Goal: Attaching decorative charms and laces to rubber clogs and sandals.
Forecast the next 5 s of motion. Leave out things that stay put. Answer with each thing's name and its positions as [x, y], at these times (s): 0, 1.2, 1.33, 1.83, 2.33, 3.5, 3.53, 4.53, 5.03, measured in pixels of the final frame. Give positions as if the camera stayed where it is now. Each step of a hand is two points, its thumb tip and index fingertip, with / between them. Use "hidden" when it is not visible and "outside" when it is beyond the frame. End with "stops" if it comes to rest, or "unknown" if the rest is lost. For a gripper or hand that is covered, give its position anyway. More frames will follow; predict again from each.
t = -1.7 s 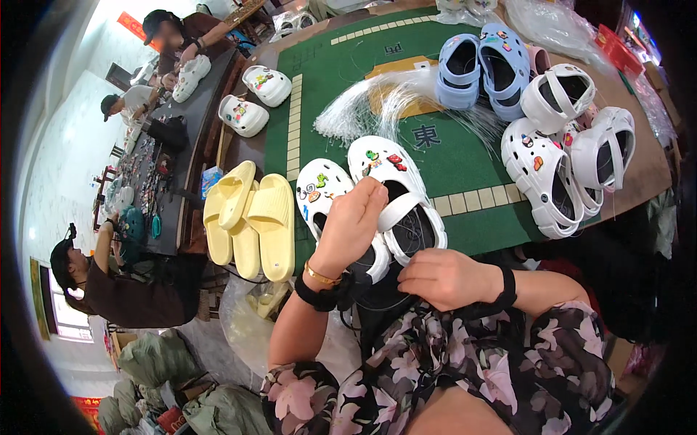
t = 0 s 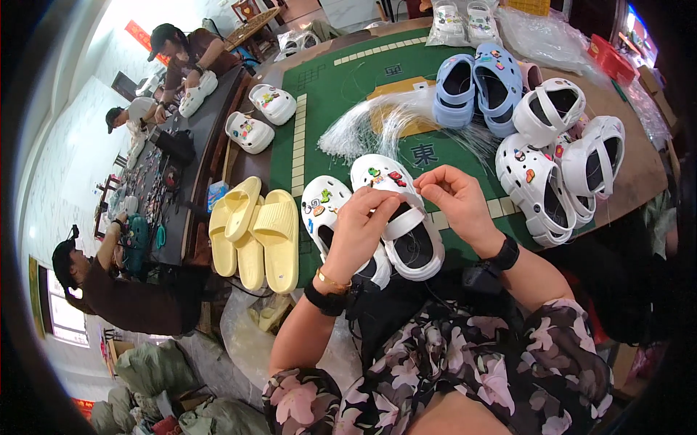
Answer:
pair of white clogs with charms: [376, 223] [376, 223] [376, 223] [376, 223] [376, 223] [376, 223] [376, 223] [364, 221] [514, 100]
thin clear plastic tie: [407, 191] [390, 210] [391, 211] [390, 214] [387, 210] [388, 206] [387, 207] hidden hidden
left hand: [393, 201]/[397, 200] [386, 216]/[387, 212] [385, 216]/[384, 214] [385, 218]/[383, 215] [380, 215]/[379, 214] [389, 226]/[385, 221] [388, 226]/[385, 221] [303, 239]/[292, 229] [305, 239]/[298, 233]
right hand: [425, 188]/[420, 184] [401, 212]/[394, 206] [401, 212]/[395, 206] [398, 214]/[392, 209] [398, 206]/[395, 202] [397, 219]/[399, 215] [397, 219]/[399, 214] [365, 257]/[365, 249] [578, 84]/[569, 60]

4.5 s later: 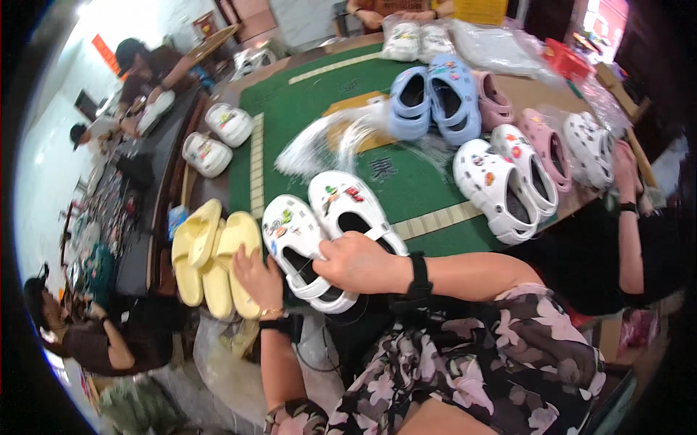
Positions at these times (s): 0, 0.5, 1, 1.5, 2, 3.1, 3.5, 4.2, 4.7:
pair of white clogs with charms: [330, 237] [476, 107] [510, 118] [517, 117] stops
pair of white clogs with colorful charms: [218, 139] [218, 139] [218, 139] [218, 139] [224, 137] [289, 201] [314, 229] [313, 243] [315, 241]
left hand: [269, 259]/[257, 250] [271, 260]/[263, 254] [278, 261]/[273, 255] [285, 261]/[280, 256] [293, 266]/[289, 262] [288, 278]/[248, 265] [291, 276]/[284, 259] [349, 289]/[341, 276] [346, 279]/[331, 267]
right hand: [333, 272]/[333, 265] [539, 88]/[530, 65] [513, 99]/[496, 83] [253, 130]/[239, 113] [229, 118]/[213, 109] [315, 186]/[309, 182] [354, 241]/[348, 199] [340, 223]/[329, 206] [384, 158]/[385, 151]

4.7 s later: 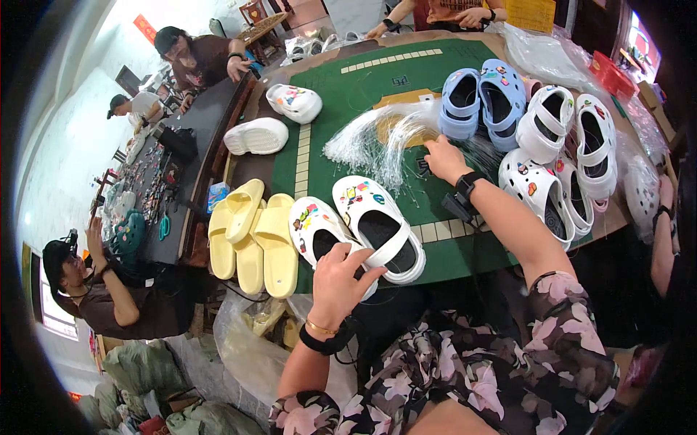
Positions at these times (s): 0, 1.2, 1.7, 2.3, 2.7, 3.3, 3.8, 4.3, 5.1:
thin clear plastic tie: [423, 150] [406, 295] [373, 306] [377, 305] [374, 305] [368, 304] [371, 275] [370, 259] [387, 231]
left hand: [380, 272]/[367, 258] [379, 296]/[378, 284] [321, 273]/[322, 270] [336, 263]/[341, 271] [342, 257]/[358, 269] [320, 237]/[326, 229] [377, 238]/[378, 235] stops
right hand: [428, 156]/[429, 150] [433, 296]/[433, 289] [409, 309]/[412, 302] [407, 307]/[410, 301] [398, 307]/[401, 301] [406, 291]/[405, 288] [378, 291]/[378, 286] [387, 286]/[383, 281] [412, 208]/[396, 209]

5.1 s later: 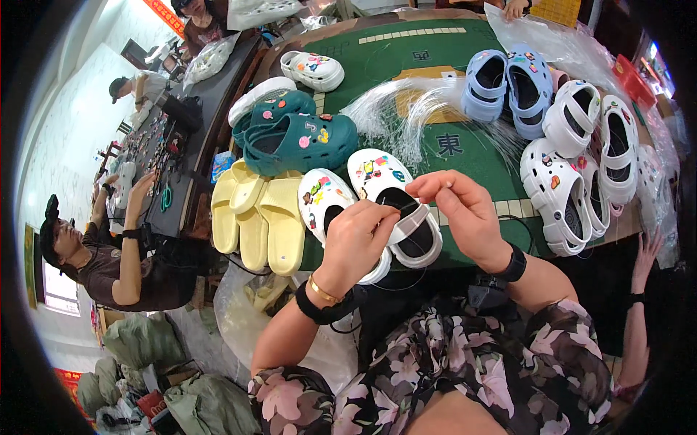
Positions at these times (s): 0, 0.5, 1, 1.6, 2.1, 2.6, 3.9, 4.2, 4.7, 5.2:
pair of white clogs with colorful charms: [370, 212] [370, 212] [370, 212] [370, 212] [370, 212] [370, 212] [370, 212] [370, 212] [367, 210] [448, 84]
thin clear plastic tie: [408, 212] [402, 213] [396, 211] [376, 220] [377, 222] [379, 224] [403, 215] hidden hidden hidden
left hand: [393, 218]/[393, 214] [384, 218]/[386, 205] [386, 217]/[386, 210] [367, 224]/[365, 222] [366, 223]/[364, 223] [370, 222]/[367, 224] [392, 233]/[392, 226] [323, 206]/[311, 193] [295, 218]/[290, 210] [263, 182]/[256, 175]
right hand: [439, 190]/[421, 189] [411, 203]/[404, 203] [403, 207]/[402, 208] [387, 220]/[386, 216] [390, 220]/[390, 216] [385, 231]/[390, 228] [403, 225]/[406, 221] [408, 228]/[415, 209] [370, 257]/[363, 245] [504, 51]/[489, 37]

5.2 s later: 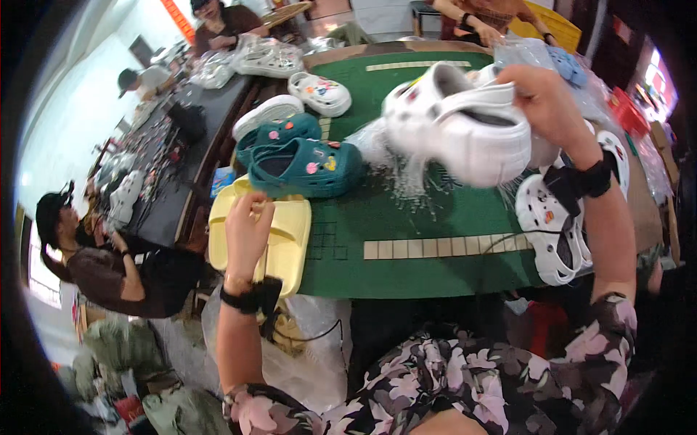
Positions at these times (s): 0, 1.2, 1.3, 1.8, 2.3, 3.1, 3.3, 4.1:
pair of white clogs with colorful charms: [457, 123] [511, 115] stops
teal clog with charms: [279, 133] [287, 137] [278, 133] [350, 251] [350, 260] [347, 253] [347, 252] [352, 242]
teal clog with charms: [306, 167] [302, 170] [303, 168] [409, 233] [424, 231] [424, 232] [424, 233] [411, 232]
left hand: [265, 206]/[259, 197] [268, 158]/[253, 152] [270, 157]/[253, 151] [347, 249]/[336, 249] [338, 293]/[317, 272] [348, 286]/[328, 269] [349, 288]/[329, 267] [364, 282]/[335, 261]
right hand: [514, 95]/[501, 81] [527, 235]/[524, 224] [522, 235]/[521, 226] [438, 245]/[451, 206] [448, 247]/[453, 211] unknown

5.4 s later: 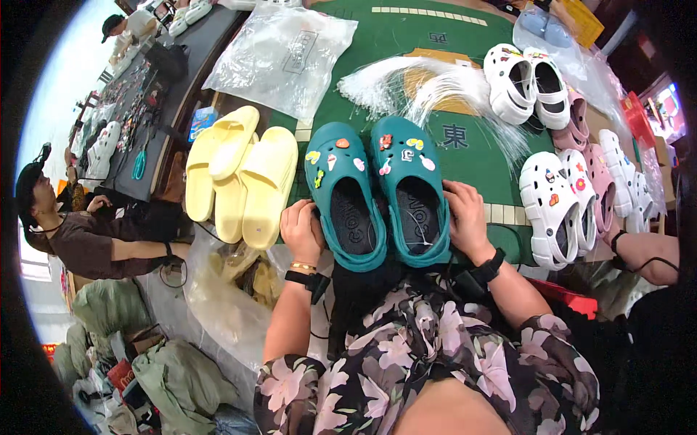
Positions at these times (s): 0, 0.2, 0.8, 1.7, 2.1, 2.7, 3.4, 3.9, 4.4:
left hand: [311, 215]/[313, 205] [312, 211]/[312, 204] [309, 209]/[311, 200] [300, 209]/[298, 201] [296, 211]/[296, 202] [312, 211]/[312, 204] stops
right hand: [449, 207]/[445, 192] [448, 206]/[445, 193] [446, 201]/[443, 190] [435, 206]/[433, 194] [434, 206]/[431, 195] [444, 203]/[441, 193] stops

